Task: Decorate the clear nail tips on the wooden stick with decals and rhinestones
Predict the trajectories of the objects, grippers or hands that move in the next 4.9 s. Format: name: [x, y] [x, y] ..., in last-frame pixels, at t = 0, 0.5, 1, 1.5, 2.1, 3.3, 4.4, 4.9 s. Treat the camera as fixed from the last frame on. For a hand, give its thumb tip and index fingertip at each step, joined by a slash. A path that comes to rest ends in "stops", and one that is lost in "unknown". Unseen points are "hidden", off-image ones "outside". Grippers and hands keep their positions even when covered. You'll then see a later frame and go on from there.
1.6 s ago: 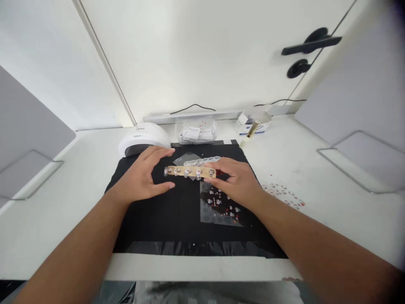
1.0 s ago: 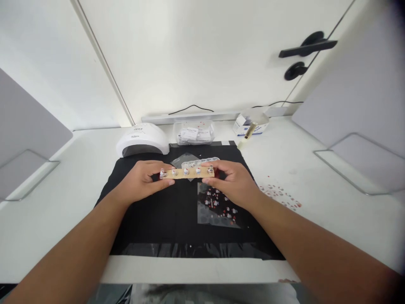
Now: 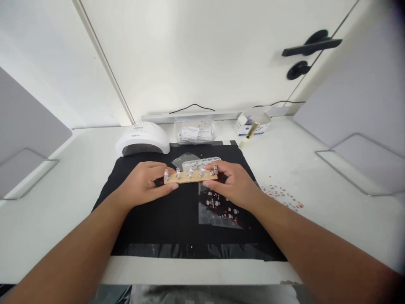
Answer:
wooden stick with nail tips: [190, 177] [191, 177] [191, 177] [193, 173] [194, 171] [194, 171] [162, 157] [29, 185]
left hand: [176, 183]/[174, 180] [177, 185]/[174, 182] [177, 184]/[173, 182] [175, 184]/[178, 170] [170, 179]/[182, 165] [175, 178]/[180, 169] [151, 167]/[146, 167] [58, 190]/[53, 196]
right hand: [205, 181]/[202, 175] [205, 181]/[203, 175] [205, 181]/[203, 175] [205, 178]/[204, 169] [208, 173]/[207, 165] [208, 175]/[206, 167] [202, 179]/[200, 169] [205, 183]/[201, 182]

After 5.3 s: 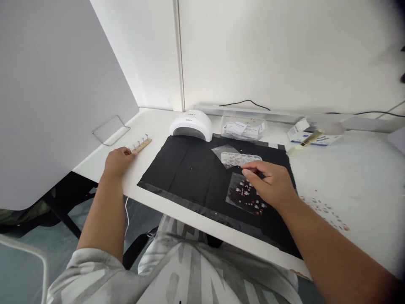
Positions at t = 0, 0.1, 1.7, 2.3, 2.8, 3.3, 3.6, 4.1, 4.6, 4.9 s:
purple tweezers: hidden hidden [357, 255] [340, 238] [360, 195] [297, 159] [300, 159] [297, 162] [292, 167] [291, 166]
right hand: [244, 170]/[239, 169] [244, 170]/[239, 169] [349, 257]/[346, 232] [349, 243]/[346, 244] [358, 194]/[347, 200] [297, 157]/[290, 165] [298, 160]/[283, 160] [293, 163]/[290, 167] [286, 165]/[287, 175] [286, 166]/[286, 175]

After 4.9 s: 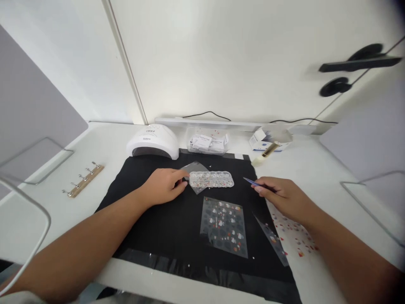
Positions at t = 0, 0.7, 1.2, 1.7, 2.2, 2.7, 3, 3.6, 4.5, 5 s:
purple tweezers: [258, 184] [256, 187] [254, 187] [249, 194] stops
left hand: [184, 182]/[189, 177] [181, 172]/[183, 170] [181, 182]/[191, 172] [183, 183]/[192, 175] [183, 182]/[191, 177] [185, 183]/[194, 179] [186, 185]/[194, 180] [186, 184]/[193, 181] [187, 184]/[195, 180] [188, 183]/[197, 179]
right hand: [254, 184]/[255, 192] [251, 186]/[250, 192] [250, 188]/[247, 192] [247, 193]/[245, 199] [248, 196]/[246, 202] stops

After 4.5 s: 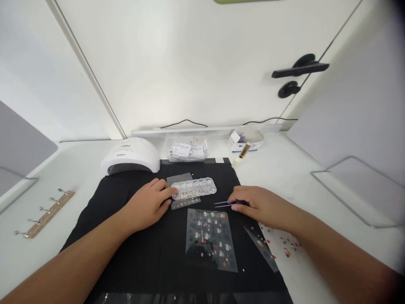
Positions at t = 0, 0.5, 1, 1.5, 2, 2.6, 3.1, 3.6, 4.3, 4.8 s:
left hand: [169, 199]/[178, 193] [169, 197]/[179, 191] [170, 197]/[179, 192] [170, 197]/[179, 193] [169, 196]/[180, 194] [169, 196]/[181, 193] [174, 201]/[181, 192] [175, 198]/[181, 194] [167, 200]/[180, 191] [52, 179]/[59, 171]

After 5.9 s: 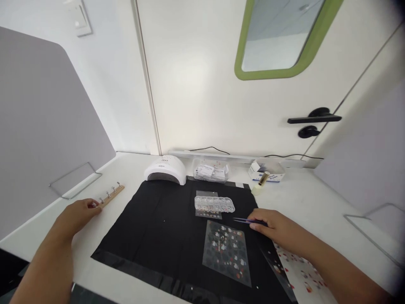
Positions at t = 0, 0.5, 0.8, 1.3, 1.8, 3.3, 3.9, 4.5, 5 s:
wooden stick with nail tips: [109, 198] [155, 187] [196, 190] [194, 215] [190, 217] [185, 217] [187, 218] [190, 222] [194, 226]
large decal sheet with white and red stickers: [227, 251] [227, 251] [227, 251] [227, 251] [227, 251] [227, 251] [227, 251] [232, 251] [238, 257]
left hand: [101, 206]/[98, 207] [142, 195]/[140, 192] [180, 195]/[179, 193] [180, 211]/[180, 211] [177, 212]/[179, 212] [174, 213]/[174, 211] [177, 214]/[176, 215] [178, 218]/[179, 219] [181, 224]/[181, 223]
right hand: [248, 222]/[249, 227] [250, 221]/[249, 227] [253, 220]/[251, 224] [255, 219]/[260, 224] [254, 220]/[261, 226] [257, 223]/[258, 228] [254, 223]/[255, 227] stops

